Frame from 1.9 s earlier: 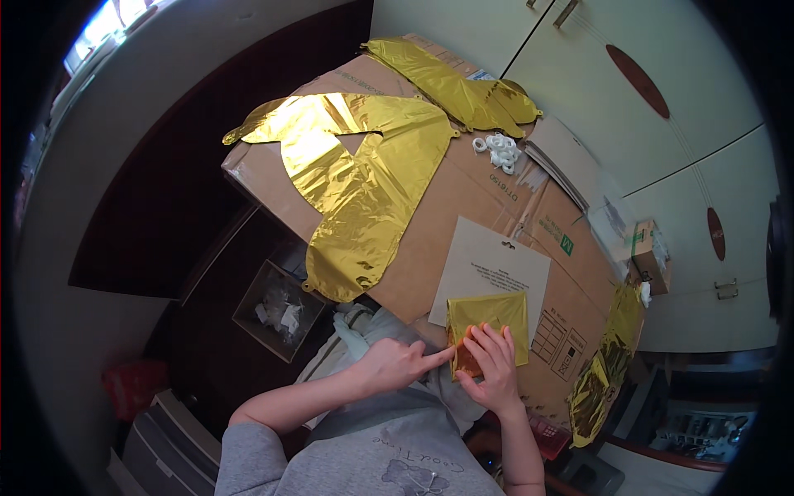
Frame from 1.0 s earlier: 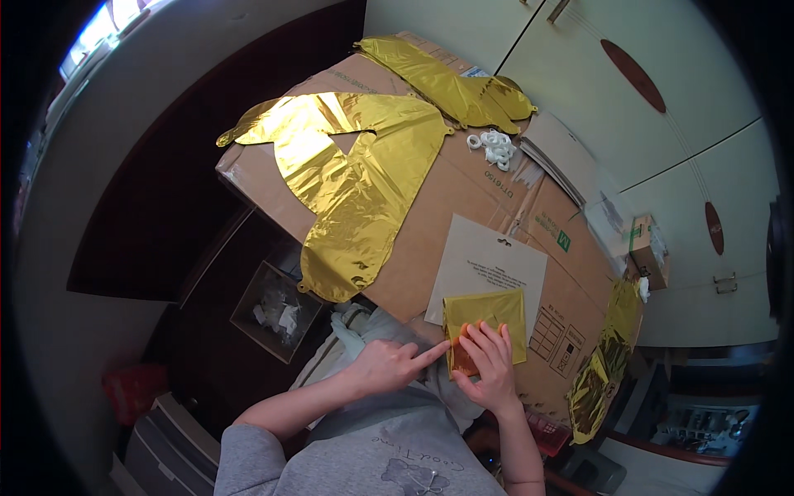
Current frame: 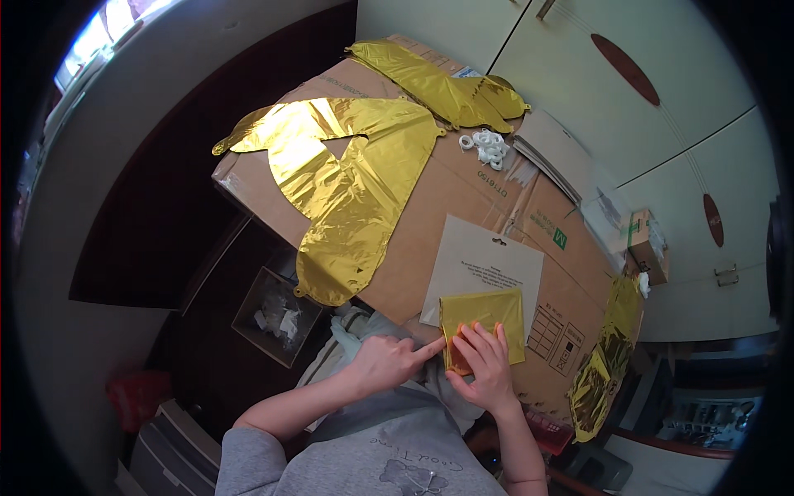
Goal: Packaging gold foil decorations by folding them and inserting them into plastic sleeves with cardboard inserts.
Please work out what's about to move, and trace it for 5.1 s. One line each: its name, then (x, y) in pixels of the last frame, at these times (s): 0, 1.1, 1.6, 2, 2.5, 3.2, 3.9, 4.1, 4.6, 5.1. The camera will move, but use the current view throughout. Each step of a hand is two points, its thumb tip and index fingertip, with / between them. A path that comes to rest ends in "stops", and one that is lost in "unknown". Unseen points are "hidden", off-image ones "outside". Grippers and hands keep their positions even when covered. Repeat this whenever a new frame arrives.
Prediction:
clear plastic sleeve with cardboard insert: (483, 278) (483, 278) (483, 278) (483, 278) (482, 283) (482, 283) (481, 281) (477, 285) (479, 283) (494, 304)
left hand: (412, 360)/(445, 340) (397, 351)/(431, 319) (398, 348)/(432, 324) (398, 344)/(429, 315) (410, 347)/(435, 319) (444, 334)/(456, 292) (486, 333)/(510, 312) (485, 324)/(508, 302) (468, 271)/(488, 231) (485, 258)/(501, 247)
right hand: (447, 373)/(455, 338) (455, 363)/(444, 335) (448, 359)/(440, 329) (446, 359)/(439, 328) (447, 356)/(437, 328) (440, 358)/(434, 332) (439, 357)/(431, 332) (437, 357)/(430, 330) (437, 358)/(428, 331) (451, 368)/(448, 340)

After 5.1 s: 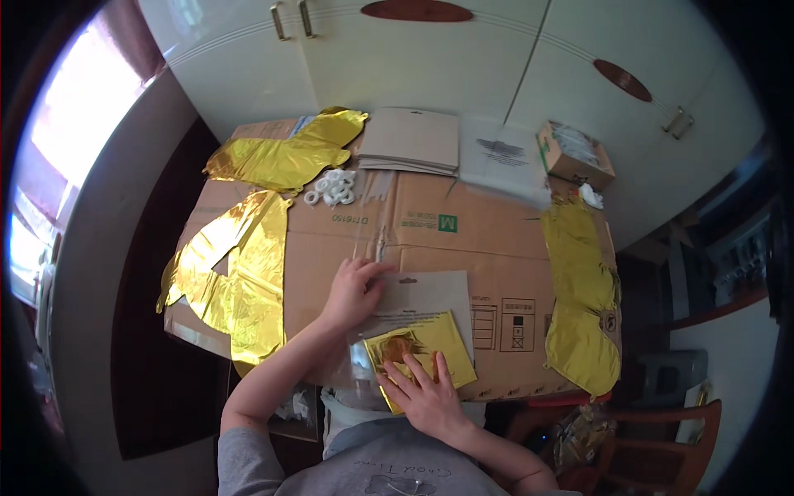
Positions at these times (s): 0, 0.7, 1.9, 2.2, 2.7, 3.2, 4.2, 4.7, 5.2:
folded gold foil balloon: (419, 360) (458, 347) (459, 336) (460, 333) (460, 327) (460, 326) (459, 316) (458, 300) (455, 301)
clear plastic sleeve with cardboard insert: (412, 322) (446, 326) (449, 325) (449, 326) (447, 325) (448, 324) (449, 323) (447, 306) (444, 309)
small white ribbon roll: hidden hidden hidden hidden hidden hidden (329, 254) (302, 282) (302, 282)
left hand: (380, 287)/(390, 269) (407, 285)/(419, 278) (420, 285)/(431, 273) (415, 294)/(425, 277) (397, 324)/(402, 293) (414, 348)/(425, 317) (320, 237)/(317, 232) (425, 369)/(446, 350) (462, 398)/(444, 345)
right hand: (402, 396)/(381, 376) (430, 373)/(420, 347) (459, 373)/(453, 365) (462, 369)/(454, 358) (464, 372)/(453, 360) (465, 373)/(456, 362) (476, 357)/(470, 347) (472, 333)/(470, 330) (460, 345)/(463, 342)

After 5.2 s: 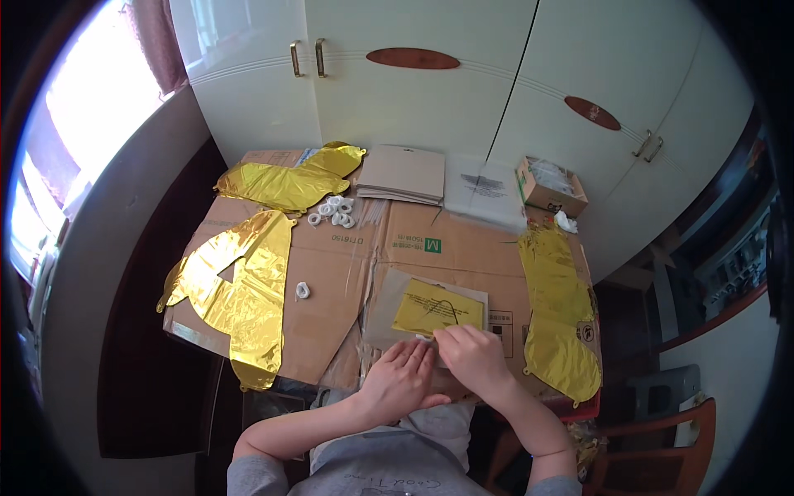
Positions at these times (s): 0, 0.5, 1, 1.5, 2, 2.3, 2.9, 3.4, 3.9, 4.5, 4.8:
folded gold foil balloon: (439, 310) (436, 319) (433, 326) stops
thin clear plastic straw: hidden hidden hidden hidden hidden hidden (360, 228) (355, 266) (355, 374) (368, 360) (373, 352)
left hand: (447, 396)/(429, 348) (443, 390)/(432, 348) (437, 396)/(423, 361) (418, 411)/(417, 379) (357, 309)/(357, 298) (348, 262)/(345, 255) (357, 231)/(350, 230) (349, 279)/(342, 280) (354, 392)/(344, 392) (371, 374)/(363, 372) (367, 373)/(371, 364)
right hand: (444, 347)/(446, 343) (438, 362)/(435, 346) (434, 373)/(430, 356) (425, 375)/(427, 359) (400, 350)/(420, 310) unknown

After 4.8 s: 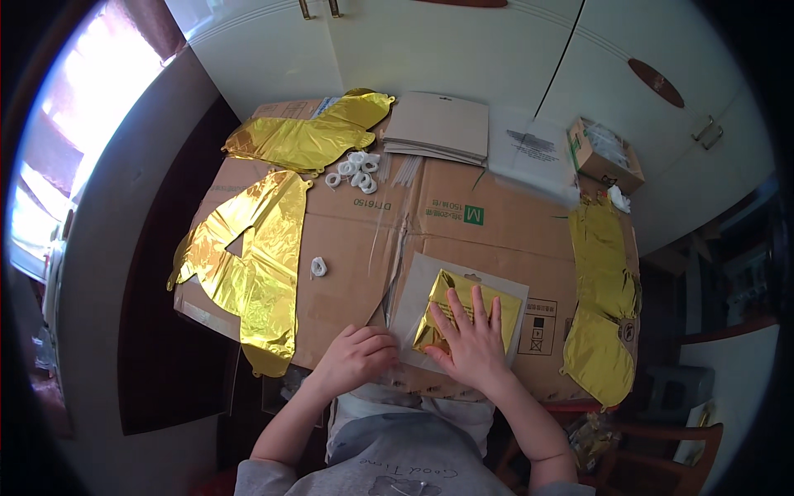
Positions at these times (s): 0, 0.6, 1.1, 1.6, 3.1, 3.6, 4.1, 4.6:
folded gold foil balloon: (468, 317) (468, 319) (469, 322) (470, 323) (464, 331) stops
clear plastic sleeve with cardboard insert: (459, 316) (459, 320) (460, 322) (461, 322) (454, 330) stops
thin clear plastic straw: (398, 338) (409, 323) (420, 309) (422, 312) (408, 325) (406, 332) stops
left hand: (389, 363)/(395, 354) (397, 370)/(404, 355) (398, 363)/(418, 352) (390, 374)/(421, 352) (397, 395)/(410, 369) (390, 385)/(394, 380) (393, 375)/(393, 373) (393, 373)/(392, 371)
right hand: (427, 348)/(433, 305) (432, 355)/(431, 312) (410, 387)/(407, 374) (391, 382)/(395, 381) (495, 414)/(503, 380) (489, 399)/(499, 387) (496, 391)/(502, 388) (496, 385)/(502, 384)

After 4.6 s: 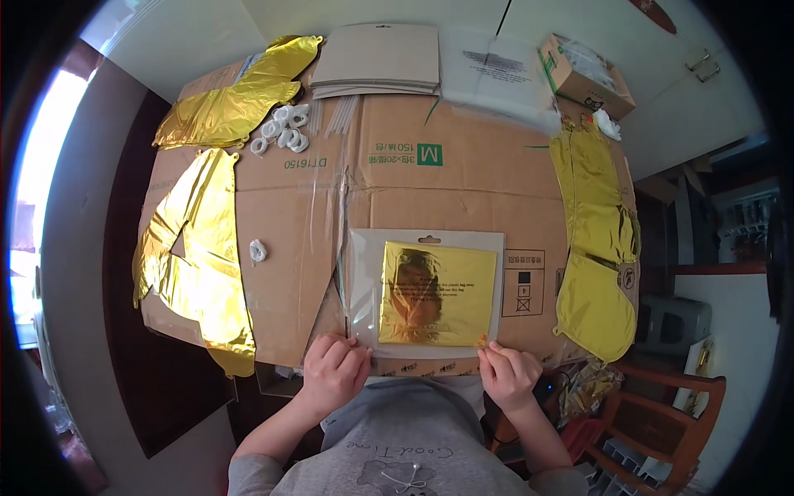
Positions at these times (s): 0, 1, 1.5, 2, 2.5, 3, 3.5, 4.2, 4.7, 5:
folded gold foil balloon: (437, 295) (436, 292) (436, 292) (438, 288) (437, 289) (437, 288) (437, 287) (452, 279) (449, 277) (448, 291)
clear plastic sleeve with cardboard insert: (426, 294) (424, 291) (424, 291) (427, 288) (426, 288) (425, 289) (426, 288) (442, 275) (445, 275) (442, 288)
left hand: (365, 353)/(362, 353) (421, 389)/(424, 349) (403, 392)/(386, 339) (386, 332)/(386, 317) (382, 346)/(382, 322) (372, 348)/(381, 330) (358, 284)/(347, 244) (362, 284)/(361, 258) (374, 281)/(367, 251) (390, 290)/(364, 253)
right hand: (482, 351)/(488, 351) (455, 367)/(441, 347) (512, 362)/(499, 340) (484, 319)/(477, 294) (483, 319)/(476, 294) (483, 320)/(475, 294) (508, 277)/(511, 254) (507, 299)/(532, 255) (507, 282)/(509, 283) (487, 298)/(487, 290)

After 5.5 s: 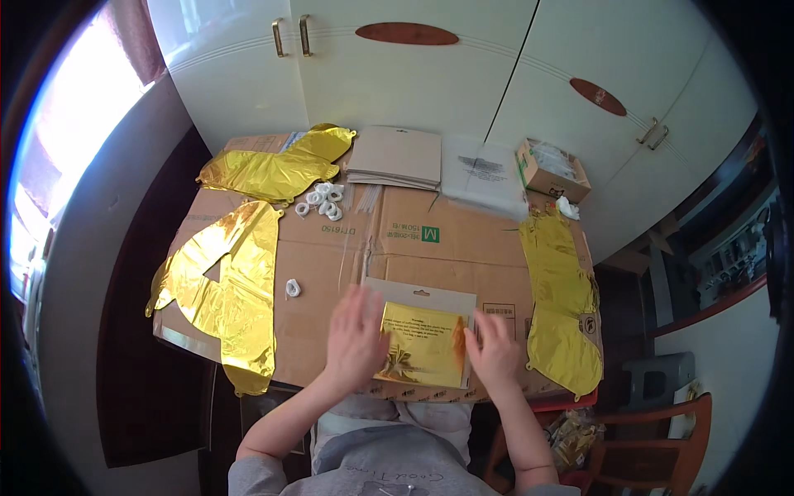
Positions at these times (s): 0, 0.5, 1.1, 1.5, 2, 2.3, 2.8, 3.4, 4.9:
folded gold foil balloon: (421, 346) (422, 349) (420, 348) (466, 434) hidden hidden hidden hidden hidden
clear plastic sleeve with cardboard insert: (413, 337) (414, 337) (412, 338) (470, 425) (556, 397) hidden hidden hidden hidden
small white ribbon roll: (293, 288) (293, 288) (293, 288) (293, 288) (293, 288) (293, 288) (293, 288) (312, 200) hidden
left hand: (387, 336)/(378, 295) (431, 362)/(411, 317) (383, 320)/(385, 282) (447, 413)/(467, 406) (447, 434)/(460, 424) (413, 417)/(428, 409) (277, 314)/(274, 302) (314, 220)/(314, 213) (247, 404)/(241, 402)
right hand: (467, 328)/(476, 318) (453, 345)/(450, 323) (454, 347)/(461, 324) (486, 446)/(491, 440) (571, 389)/(573, 386) (524, 369)/(530, 361) (490, 421)/(492, 419) (411, 389)/(405, 384) (570, 216)/(574, 202)

